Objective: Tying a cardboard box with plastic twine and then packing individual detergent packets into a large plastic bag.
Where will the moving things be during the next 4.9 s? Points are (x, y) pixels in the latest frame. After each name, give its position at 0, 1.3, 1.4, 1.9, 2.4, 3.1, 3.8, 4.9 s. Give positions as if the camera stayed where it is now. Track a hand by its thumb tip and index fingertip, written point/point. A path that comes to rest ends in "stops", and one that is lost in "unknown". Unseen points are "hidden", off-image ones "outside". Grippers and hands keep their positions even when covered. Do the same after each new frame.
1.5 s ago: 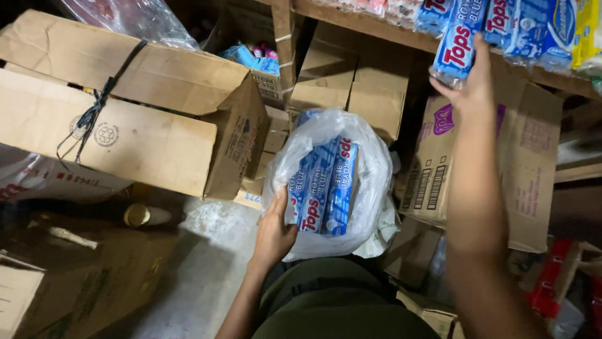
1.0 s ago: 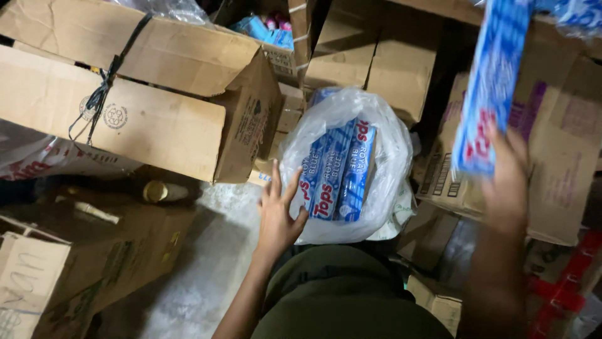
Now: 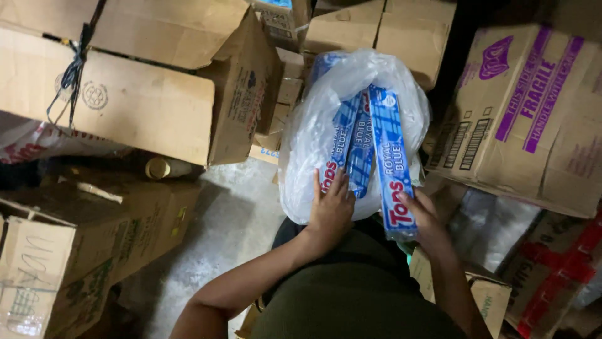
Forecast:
translucent white plastic bag: (353, 137) (358, 137) (359, 135) (359, 137) (354, 160) (354, 160) (354, 160) (356, 153)
blue Tops detergent packet: (391, 160) (363, 143) (364, 141) (361, 151) stops
blue Tops detergent packet: outside outside outside outside outside outside outside (341, 168)
left hand: (351, 211)/(349, 191) (359, 223)/(360, 224) (359, 223)/(360, 224) (354, 195)/(349, 173) (329, 193)/(335, 176) (314, 176)/(317, 153) (316, 192)/(310, 151) (299, 188)/(287, 152)
right hand: (402, 194)/(393, 192) (357, 186)/(359, 172) (355, 185)/(355, 170) (375, 155)/(370, 145) outside (584, 53)/(561, 56) (563, 88)/(546, 69) (339, 180)/(331, 165)

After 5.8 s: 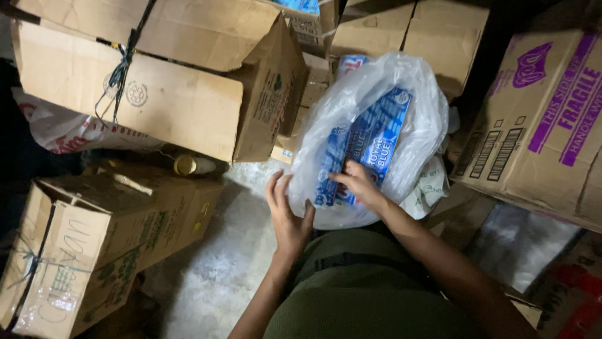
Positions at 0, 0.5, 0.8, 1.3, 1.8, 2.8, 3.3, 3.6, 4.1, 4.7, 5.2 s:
blue Tops detergent packet: (332, 162) (333, 162) (335, 162) (331, 141) (325, 154) (325, 141) stops
left hand: (310, 203)/(295, 172) (303, 209)/(298, 192) (301, 207)/(293, 192) (329, 168)/(328, 140) (311, 125)/(320, 103) (305, 127)/(310, 89) (312, 144)/(312, 110) (305, 155)/(306, 130) (297, 162)/(302, 141) (291, 169)/(295, 151) (313, 173)/(321, 153)
right hand: (330, 176)/(330, 170) (325, 172)/(325, 165) (323, 171)/(335, 163) (324, 167)/(338, 140) (325, 145)/(352, 108) (330, 141)/(348, 104) outside outside outside outside (502, 8)/(485, 11)

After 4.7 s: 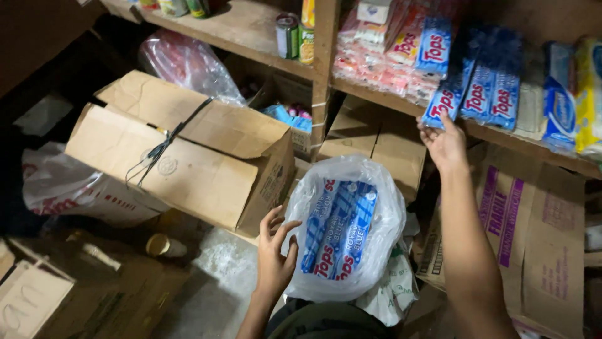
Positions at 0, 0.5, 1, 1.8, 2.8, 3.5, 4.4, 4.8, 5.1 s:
blue Tops detergent packet: (451, 83) (452, 129) (404, 275) (346, 223) (355, 235) stops
blue Tops detergent packet: (506, 81) (506, 81) (506, 81) (506, 81) (506, 81) (506, 81) (506, 81) (502, 104) (497, 107)
left hand: (294, 239)/(301, 224) (312, 244)/(321, 227) (339, 285)/(341, 270) (323, 300)/(336, 301) (334, 300)/(345, 303) (338, 302)/(341, 287) (338, 286)/(341, 271) (339, 284)/(343, 271) (342, 290)/(345, 272)
right hand: (445, 112)/(430, 114) (438, 155)/(428, 155) (424, 319)/(416, 318) (345, 241)/(341, 239) (349, 217)/(362, 202) (371, 196)/(372, 187) (507, 134)/(513, 139) (501, 162)/(499, 169) (512, 129)/(490, 129)

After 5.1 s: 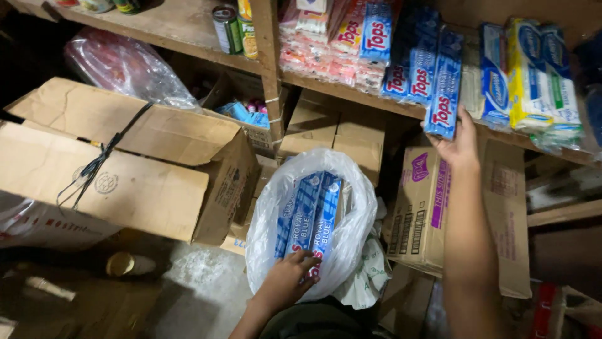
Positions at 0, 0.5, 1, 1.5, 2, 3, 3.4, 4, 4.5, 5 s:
translucent white plastic bag: (310, 224) (310, 224) (318, 209) (322, 207) (324, 206) (323, 213) (316, 224) stops
blue Tops detergent packet: (445, 83) (437, 144) (389, 253) (347, 212) (332, 214) (328, 213) (322, 221) stops
blue Tops detergent packet: (422, 58) (422, 58) (422, 58) (422, 58) (422, 58) (422, 58) (422, 58) (422, 58) (428, 77) (415, 108)
left hand: (316, 278)/(319, 261) (327, 286)/(329, 258) (329, 303)/(337, 262) (328, 297)/(339, 281) (323, 295)/(348, 282) (330, 295)/(349, 284) (300, 250)/(308, 232) (285, 252)/(289, 231) (283, 248)/(286, 229) (280, 257)/(278, 225)
right hand: (463, 104)/(443, 105) (464, 184)/(437, 169) (422, 301)/(408, 298) (351, 240)/(343, 234) (327, 245)/(325, 238) (330, 234)/(332, 217) (411, 129)/(411, 132) (429, 99)/(424, 107) (437, 123)/(433, 127) (422, 137)/(415, 134)

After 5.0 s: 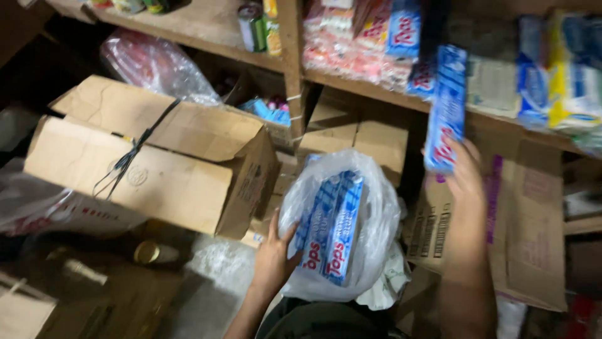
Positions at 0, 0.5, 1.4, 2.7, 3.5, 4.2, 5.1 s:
translucent white plastic bag: (339, 224) (338, 218) (338, 209) (337, 216) (332, 223) stops
blue Tops detergent packet: (446, 108) (406, 259) (314, 219) (303, 221) stops
blue Tops detergent packet: (423, 66) (423, 66) (423, 66) (423, 66) (423, 66) (428, 82) (417, 261)
left hand: (300, 255)/(298, 223) (288, 245)/(285, 215) (285, 250)/(286, 210) (285, 249)/(279, 206) (289, 248)/(278, 208) (287, 246)/(279, 212) (325, 249)/(333, 231)
right hand: (447, 138)/(440, 134) (458, 304)/(452, 286) (314, 248)/(314, 238) (298, 250)/(307, 247) (435, 95)/(439, 103) (440, 98)/(423, 102) (459, 316)/(447, 318)

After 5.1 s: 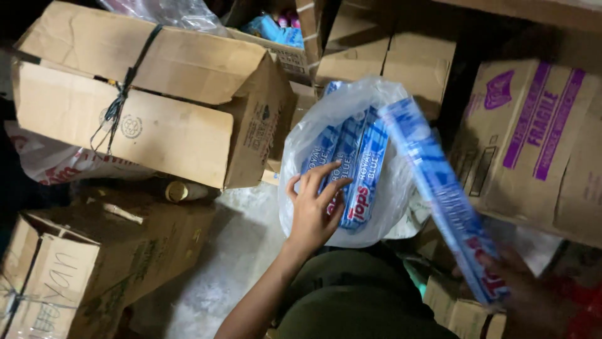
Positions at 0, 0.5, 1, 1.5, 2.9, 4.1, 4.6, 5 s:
blue Tops detergent packet: (442, 200) (383, 168) (352, 164) (346, 157) (339, 157) stops
left hand: (339, 200)/(349, 181) (343, 221)/(336, 203) (335, 250)/(325, 248) (333, 203)/(321, 190) (344, 197)/(323, 149) (348, 198)/(323, 149) stops
right hand: (482, 251)/(468, 251) (387, 200)/(377, 193) (342, 203)/(342, 191) (342, 197)/(350, 196) (339, 151)/(359, 123) outside outside outside

